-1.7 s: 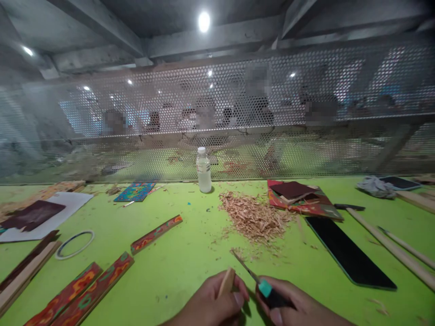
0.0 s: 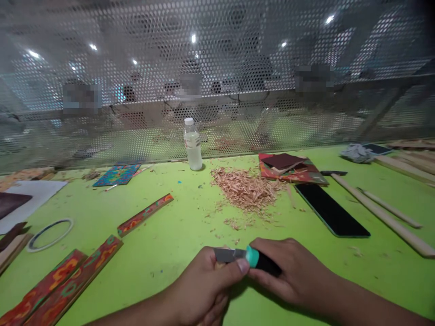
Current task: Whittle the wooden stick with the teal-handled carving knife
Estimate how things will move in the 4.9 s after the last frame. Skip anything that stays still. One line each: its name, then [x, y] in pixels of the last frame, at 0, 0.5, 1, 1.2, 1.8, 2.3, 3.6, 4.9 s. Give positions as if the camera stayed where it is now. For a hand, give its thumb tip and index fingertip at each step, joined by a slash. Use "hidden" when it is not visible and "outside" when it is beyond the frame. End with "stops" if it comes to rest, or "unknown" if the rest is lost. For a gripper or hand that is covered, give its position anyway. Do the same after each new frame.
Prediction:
teal and black carving knife: [249, 257] [253, 255] [250, 259] [250, 256] [251, 259] [249, 256] [249, 261] [251, 239]
wooden stick: [213, 288] [210, 297] [214, 293] [214, 293] [215, 299] [213, 299] [206, 296] [210, 296]
left hand: [254, 260]/[242, 283] [252, 262]/[247, 271] [257, 265]/[244, 281] [249, 257]/[238, 286] [254, 265]/[241, 271] [249, 254]/[241, 274] [260, 274]/[237, 284] [250, 250]/[237, 269]
right hand: [245, 270]/[259, 269] [247, 270]/[264, 270] [246, 273]/[259, 271] [245, 269]/[258, 268] [248, 273]/[262, 273] [244, 270]/[256, 269] [247, 274]/[259, 272] [245, 253]/[258, 260]

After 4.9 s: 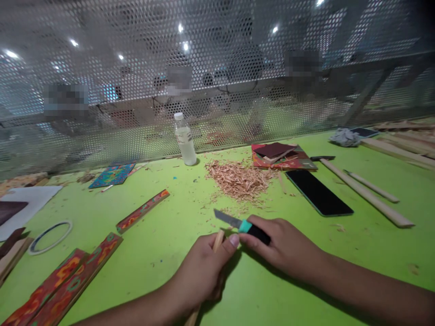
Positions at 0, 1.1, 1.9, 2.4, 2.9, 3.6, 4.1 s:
teal and black carving knife: [243, 225] [239, 238] [243, 224] [241, 240] stops
left hand: [241, 234]/[231, 253] [244, 244]/[229, 254] [235, 234]/[233, 258] [247, 249]/[234, 269] [244, 242]/[239, 270] [243, 242]/[237, 266] [244, 236]/[238, 260]
right hand: [238, 238]/[251, 244] [235, 250]/[247, 249] [236, 233]/[251, 239] [240, 253]/[250, 252] [238, 252]/[249, 250] [240, 255]/[251, 254] [238, 249]/[250, 251]

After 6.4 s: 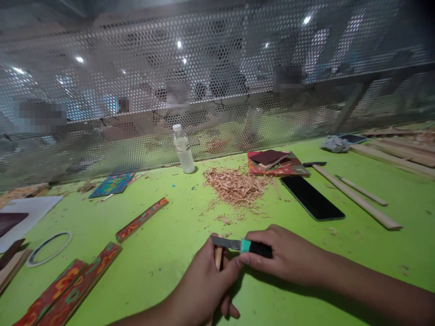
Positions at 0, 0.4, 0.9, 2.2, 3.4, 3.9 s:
wooden stick: [216, 281] [217, 282] [215, 283] [205, 282] [204, 280] [204, 284]
left hand: [245, 251]/[235, 254] [234, 247]/[234, 254] [241, 252]/[230, 259] [245, 253]/[231, 263] [239, 244]/[232, 263] [244, 250]/[231, 272]
right hand: [239, 260]/[255, 261] [241, 259]/[258, 263] [242, 265]/[259, 265] [238, 247]/[250, 252] [237, 251]/[248, 254] [236, 262]/[246, 260]

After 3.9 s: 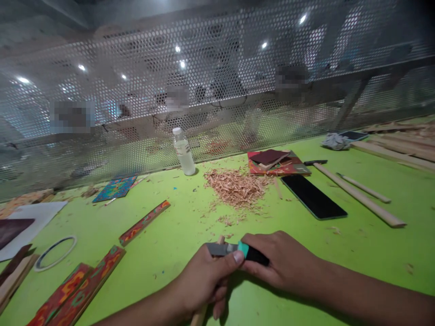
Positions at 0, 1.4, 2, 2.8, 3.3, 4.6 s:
teal and black carving knife: [241, 250] [242, 242] [243, 234] [240, 248] [241, 235] [241, 238]
wooden stick: [207, 285] [212, 282] [215, 280] [210, 283] stops
left hand: [245, 251]/[233, 273] [244, 252]/[230, 254] [245, 249]/[230, 258] [246, 253]/[234, 266] [241, 242]/[231, 256] [241, 242]/[236, 254]
right hand: [239, 263]/[249, 261] [240, 252]/[253, 254] [239, 242]/[251, 247] [240, 259]/[251, 258] [238, 244]/[250, 248] [238, 247]/[250, 250]

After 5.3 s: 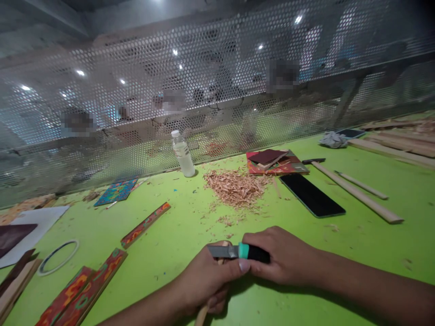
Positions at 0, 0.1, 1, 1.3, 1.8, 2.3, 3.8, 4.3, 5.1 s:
teal and black carving knife: [241, 252] [241, 251] [242, 248] [241, 247] [241, 232] [243, 238] [244, 222] stops
wooden stick: [211, 285] [211, 285] [213, 281] [212, 282] [213, 279] [214, 281] [206, 273] [209, 264] [207, 267]
left hand: [251, 260]/[234, 263] [250, 259]/[237, 264] [246, 249]/[229, 258] [243, 244]/[229, 257] [239, 239]/[231, 256] [240, 243]/[232, 256] [227, 235]/[225, 257] [230, 235]/[222, 255] [226, 239]/[214, 263]
right hand: [239, 265]/[254, 261] [239, 263]/[253, 261] [242, 261]/[255, 259] [239, 259]/[252, 256] [238, 238]/[249, 244] [238, 251]/[254, 252] [237, 231]/[255, 240] [240, 225]/[253, 235] [241, 227]/[255, 236]

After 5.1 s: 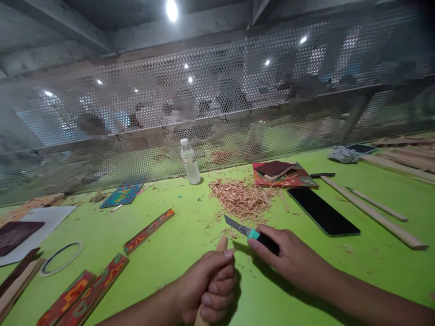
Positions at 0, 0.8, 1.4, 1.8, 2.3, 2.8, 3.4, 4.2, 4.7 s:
teal and black carving knife: [252, 235] [245, 235] [246, 237] [245, 259] [250, 262] [251, 259] [256, 233] [256, 267] [255, 252]
wooden stick: [211, 281] [212, 295] [205, 285] [212, 284] [218, 285] [217, 292] [221, 289] [218, 292] [211, 288]
left hand: [232, 252]/[218, 278] [230, 240]/[228, 268] [230, 238]/[219, 250] [241, 258]/[236, 250] [243, 267]/[240, 261] [243, 260]/[238, 279] [240, 261]/[238, 277] [255, 282]/[244, 273] [241, 262]/[227, 283]
right hand: [248, 240]/[262, 251] [243, 243]/[257, 251] [244, 247]/[253, 252] [243, 272]/[257, 276] [247, 281]/[257, 280] [247, 278]/[253, 270] [266, 249]/[260, 251] [259, 286]/[260, 278] [257, 271]/[255, 260]

